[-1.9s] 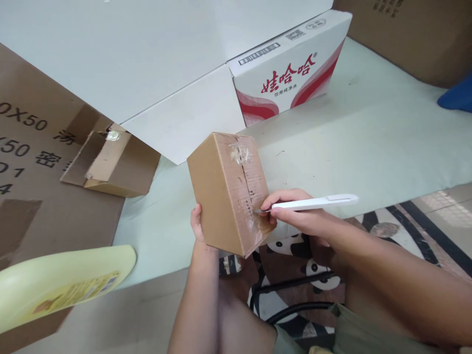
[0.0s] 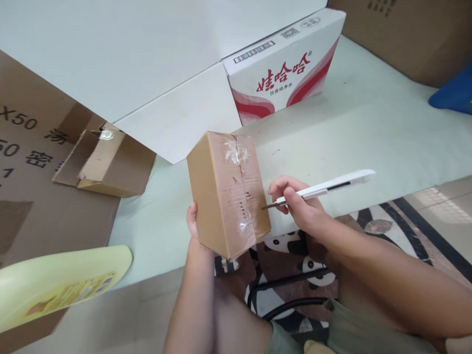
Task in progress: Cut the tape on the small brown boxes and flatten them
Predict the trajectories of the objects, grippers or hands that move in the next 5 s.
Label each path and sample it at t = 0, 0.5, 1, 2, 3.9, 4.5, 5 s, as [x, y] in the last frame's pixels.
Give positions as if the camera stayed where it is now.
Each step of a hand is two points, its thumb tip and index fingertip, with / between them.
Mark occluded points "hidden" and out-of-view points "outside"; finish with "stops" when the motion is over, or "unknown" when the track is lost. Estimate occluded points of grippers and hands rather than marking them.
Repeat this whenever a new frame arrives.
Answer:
small taped brown cardboard box: hidden [220, 189] [223, 191] [228, 194] [227, 187] [223, 180] [222, 180]
white utility knife: [322, 189] [300, 204] [301, 211] [304, 216] [317, 215] [326, 188] [313, 194]
right hand: [282, 188]/[269, 200] [266, 200]/[252, 201] [264, 208]/[248, 206] [265, 222]/[251, 232] [272, 223]/[261, 236] [301, 193]/[287, 210] [295, 196]/[278, 217]

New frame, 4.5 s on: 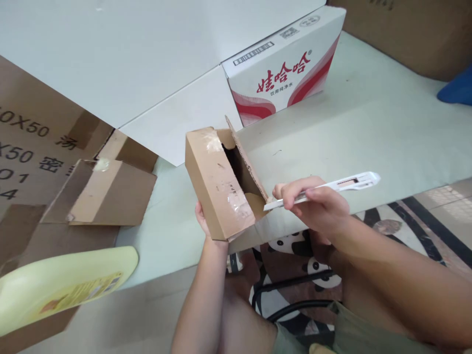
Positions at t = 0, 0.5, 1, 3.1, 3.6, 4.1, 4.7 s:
small taped brown cardboard box: [224, 182] [224, 181] [225, 181] [214, 178] [218, 177] [222, 176] [227, 177]
white utility knife: [324, 190] [312, 196] [316, 190] [313, 182] [274, 185] [265, 197] [273, 186]
left hand: [198, 200]/[216, 188] [198, 199]/[222, 192] [200, 198]/[220, 188] [200, 191]/[211, 177] unknown
right hand: [300, 194]/[286, 212] [294, 198]/[277, 219] [306, 180]/[285, 204] [292, 166]/[285, 169] [262, 180]/[261, 178] [247, 198]/[255, 189] [258, 186]/[263, 180]

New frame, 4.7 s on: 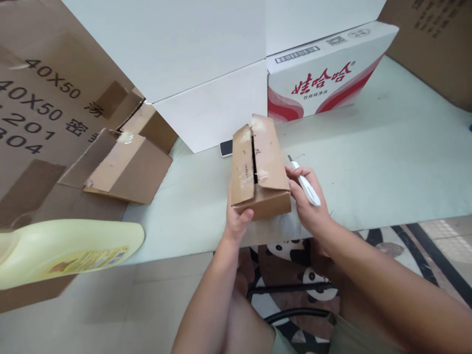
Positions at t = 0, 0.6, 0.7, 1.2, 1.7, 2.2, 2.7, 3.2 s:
small taped brown cardboard box: [259, 167] [242, 170] [245, 170] [250, 176] [251, 177] [253, 177] [256, 176] [257, 176]
white utility knife: [305, 184] [299, 183] [300, 183] [277, 205] [287, 195] [291, 193] stops
left hand: [244, 207]/[237, 182] [204, 187]/[210, 181] [210, 189]/[215, 181] [220, 186]/[226, 180] [214, 189]/[213, 189] [211, 187]/[213, 188] [215, 188]/[222, 185] [218, 191]/[224, 186]
right hand: [289, 181]/[293, 177] [283, 184]/[290, 176] [283, 184]/[291, 176] [263, 216]/[275, 198] [270, 199]/[281, 191] [276, 194]/[283, 189] [278, 193]/[284, 189] [279, 193]/[285, 190]

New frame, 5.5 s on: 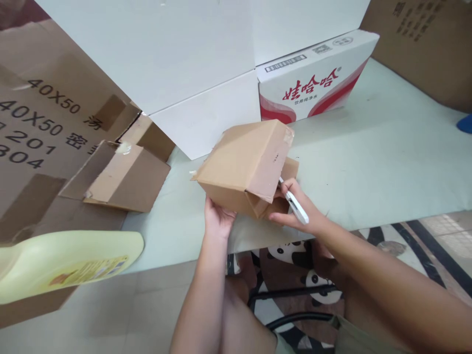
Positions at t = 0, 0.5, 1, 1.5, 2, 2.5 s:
small taped brown cardboard box: [246, 167] [228, 161] [206, 164] [225, 174] [229, 174] [248, 176]
white utility knife: hidden [300, 203] [313, 189] [300, 184] [283, 188] [283, 190]
left hand: [211, 190]/[220, 185] [192, 193]/[205, 183] [230, 205]/[228, 201] [238, 209]/[232, 195] [239, 205]/[233, 192] [242, 206]/[244, 198]

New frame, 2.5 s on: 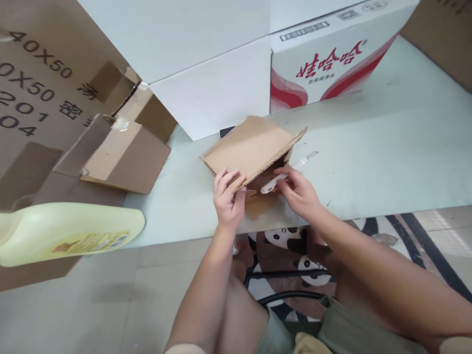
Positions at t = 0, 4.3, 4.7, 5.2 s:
small taped brown cardboard box: [252, 157] outside [380, 41] [380, 41]
white utility knife: [288, 174] outside [293, 91] [77, 153]
small brown box with open lid: [122, 155] [122, 155] [122, 155] [109, 189]
left hand: [245, 187]/[247, 180] [207, 174]/[211, 175] [191, 180]/[192, 182] [164, 196]/[162, 202]
right hand: [276, 181]/[272, 175] outside [272, 126]/[272, 120] [113, 174]/[102, 170]

